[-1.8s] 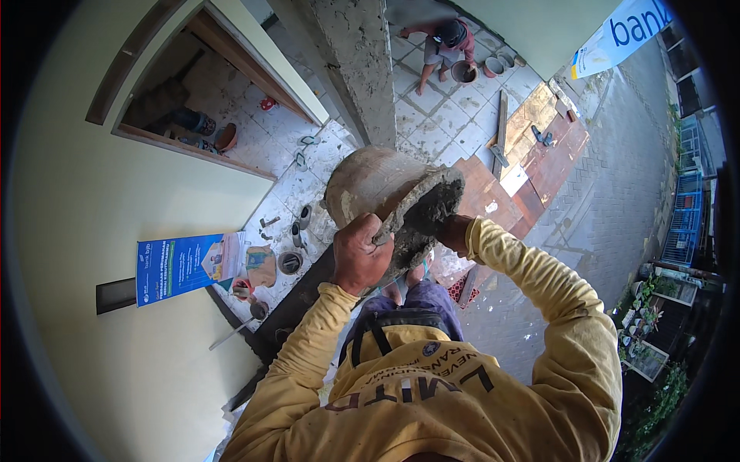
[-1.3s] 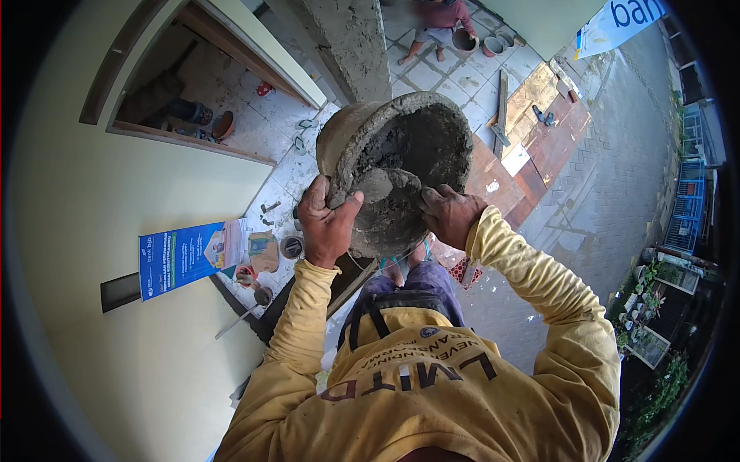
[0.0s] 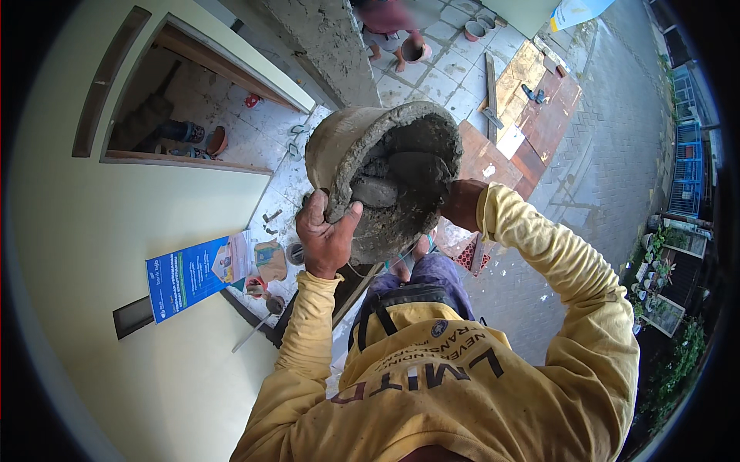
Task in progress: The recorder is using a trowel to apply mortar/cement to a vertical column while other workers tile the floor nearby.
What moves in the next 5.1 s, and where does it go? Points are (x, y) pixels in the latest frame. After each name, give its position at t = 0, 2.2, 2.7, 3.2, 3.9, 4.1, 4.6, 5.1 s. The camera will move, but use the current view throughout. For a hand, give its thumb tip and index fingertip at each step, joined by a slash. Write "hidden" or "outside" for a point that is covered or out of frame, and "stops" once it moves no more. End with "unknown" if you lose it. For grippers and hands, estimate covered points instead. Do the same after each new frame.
mortar-caked bucket: (384, 179) (340, 263) (358, 256) stops
wooden-handled trowel: (425, 176) outside outside outside outside outside outside outside
left hand: (354, 204)/(339, 206) (323, 298)/(315, 288) (332, 282)/(326, 276) (336, 284)/(332, 275) (335, 284)/(334, 275) (332, 281)/(330, 273) (332, 282)/(325, 274) (337, 281)/(338, 276)
right hand: (451, 220)/(443, 204) outside outside outside outside outside outside outside

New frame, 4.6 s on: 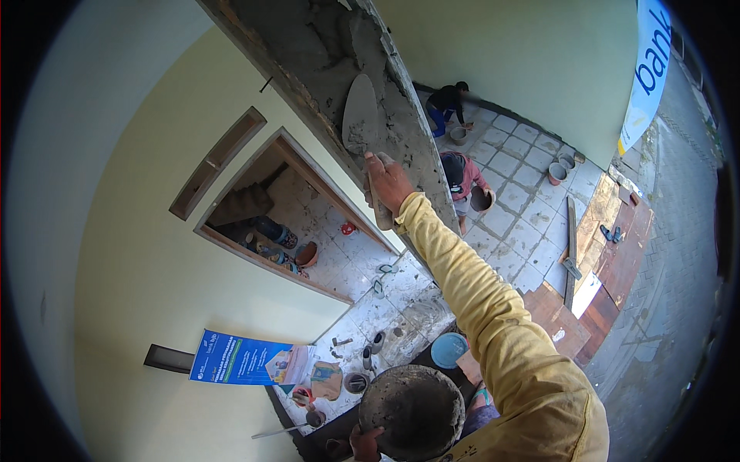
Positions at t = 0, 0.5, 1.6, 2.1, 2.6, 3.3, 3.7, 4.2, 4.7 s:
mortar-caked bucket: (412, 412) (418, 409) (408, 387) (435, 359) (452, 359) (453, 374) (457, 381) (455, 372) (443, 377)
wooden-handled trowel: (363, 135) (380, 84) (412, 258) (454, 337) (483, 334) (476, 344) (453, 351) (468, 366) (471, 356)
left hand: (382, 427)/(378, 418) (387, 425)/(390, 420) (378, 401)/(370, 392) (411, 369)/(404, 354) (423, 369)/(422, 351) (419, 387)/(418, 369) (419, 384)/(424, 365) (423, 380)/(425, 363) (419, 379)/(417, 372)
right hand: (371, 154)/(368, 171) (387, 99)/(379, 120) (429, 289)/(431, 294) (461, 365)/(467, 357) (497, 359)/(507, 351) (503, 367)/(505, 361) (477, 370)/(478, 363) (479, 399)/(480, 393) (488, 379)/(493, 371)

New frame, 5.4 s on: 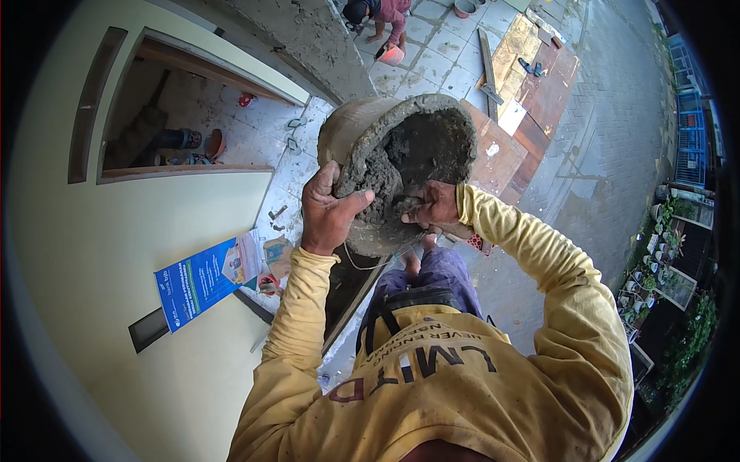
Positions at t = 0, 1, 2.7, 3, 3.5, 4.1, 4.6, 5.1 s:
mortar-caked bucket: (395, 171) (396, 173) (353, 185) (346, 186) (364, 208) (344, 176) (376, 183) (333, 177)
wooden-handled trowel: (391, 192) (414, 199) (382, 187) (393, 182) (391, 231) (372, 188) (379, 210) (369, 178)
left hand: (369, 198)/(361, 179) (379, 215)/(350, 221) (329, 202)/(317, 192) (325, 210)/(315, 199) (366, 239)/(345, 242) (308, 211)/(296, 199) (341, 214)/(330, 206) (302, 210)/(290, 202)
right hand: (404, 220)/(393, 208) (425, 214)/(420, 206) (418, 223)/(418, 206) (420, 222)/(424, 206) (398, 244)/(398, 245) (394, 224)/(405, 224) (403, 236)/(403, 226) (397, 217)/(389, 215)

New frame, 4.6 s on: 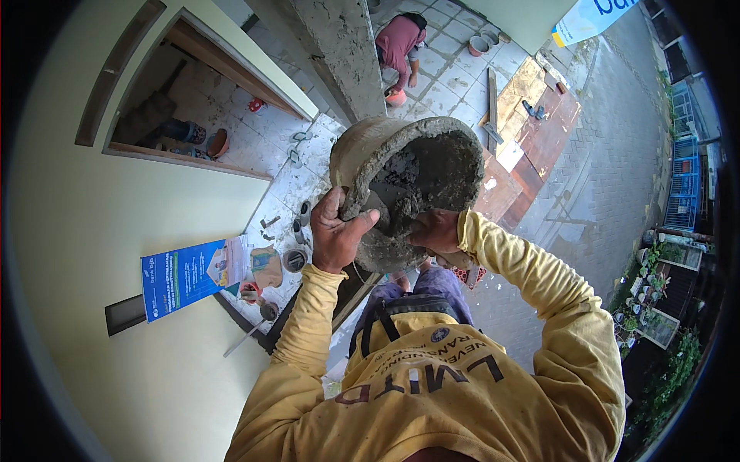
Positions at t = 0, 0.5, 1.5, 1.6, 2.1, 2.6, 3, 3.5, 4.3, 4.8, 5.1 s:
mortar-caked bucket: (406, 188) (357, 183) (324, 276) (326, 271) (339, 260) (352, 255) (349, 258) (357, 252) stops
wooden-handled trowel: (393, 219) (397, 185) outside outside hidden outside outside outside outside outside outside
left hand: (371, 212)/(362, 203) (324, 208)/(312, 199) (304, 299)/(298, 301) (305, 301)/(300, 303) (318, 286)/(308, 282) (331, 287)/(317, 271) (330, 286)/(327, 282) (335, 278)/(325, 269) (338, 280)/(329, 273) stops
right hand: (413, 246)/(412, 237) (418, 222)/(409, 221) outside outside outside outside outside outside outside outside outside

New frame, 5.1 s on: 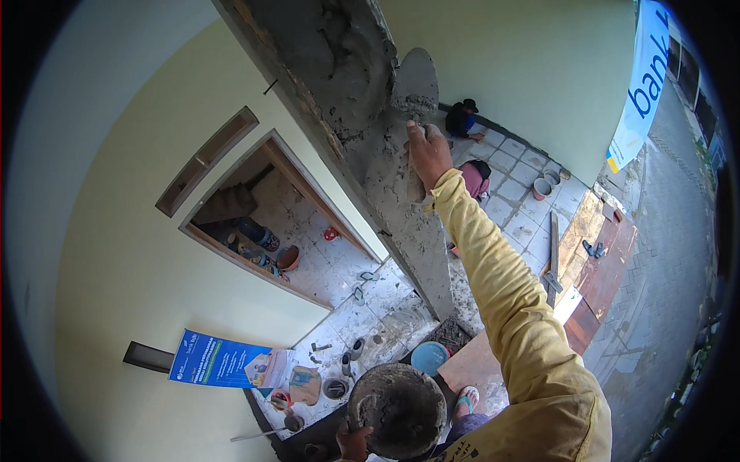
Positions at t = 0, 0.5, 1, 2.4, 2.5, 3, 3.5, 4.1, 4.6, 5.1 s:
mortar-caked bucket: (397, 411) (392, 414) (389, 413) (426, 371) (426, 369) (424, 346) (437, 354) stops
wooden-handled trowel: (416, 102) (397, 88) (391, 34) (448, 379) (436, 374) (437, 345) (451, 372) (444, 366) (465, 375) (433, 384)
left hand: (372, 427)/(365, 419) (366, 428)/(361, 423) (361, 424)/(359, 422) (417, 394)/(399, 394) (411, 390)/(399, 387) (385, 367)/(372, 367) (407, 381)/(394, 378) (395, 372)/(385, 368) (389, 375)/(381, 367) (394, 376)/(388, 364)
right hand: (409, 124)/(410, 137) (377, 112)/(388, 119) (372, 73)/(375, 82) (448, 400)/(447, 393) (449, 402)/(444, 394) (444, 385)/(452, 380) (454, 395)/(459, 396) (450, 395)/(457, 398) (469, 397)/(478, 403) (445, 407)/(456, 412)

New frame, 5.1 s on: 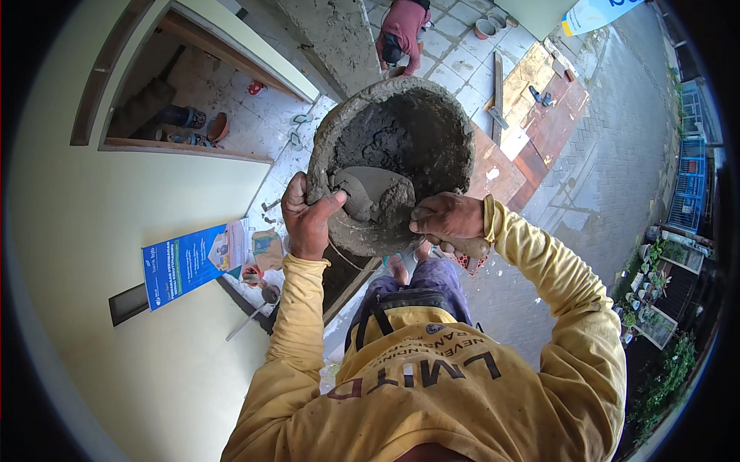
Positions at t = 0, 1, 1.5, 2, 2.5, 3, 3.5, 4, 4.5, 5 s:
mortar-caked bucket: (391, 164) (397, 176) (396, 177) (392, 172) (355, 159) (366, 163) (379, 152) (375, 159) (399, 163) (393, 166)
wooden-handled trowel: (390, 201) (408, 188) (404, 204) (405, 211) (410, 236) (386, 194) (380, 175) (417, 178) (386, 175) (407, 212)
left hand: (340, 194)/(330, 180) (351, 200)/(344, 172) (351, 200)/(343, 183) (347, 193)/(340, 179) (327, 179)/(316, 167) (347, 201)/(328, 204) (333, 196)/(321, 183) (345, 195)/(327, 200) (343, 208)/(330, 192) (342, 205)/(327, 198)
right hand: (410, 228)/(423, 235) (436, 231)/(444, 223) (448, 237)/(442, 223) (440, 248)/(449, 231) (455, 270)/(453, 252) (391, 213)/(395, 209) (404, 223)/(405, 202) (434, 212)/(437, 219) (411, 225)/(415, 217) (436, 230)/(438, 245)

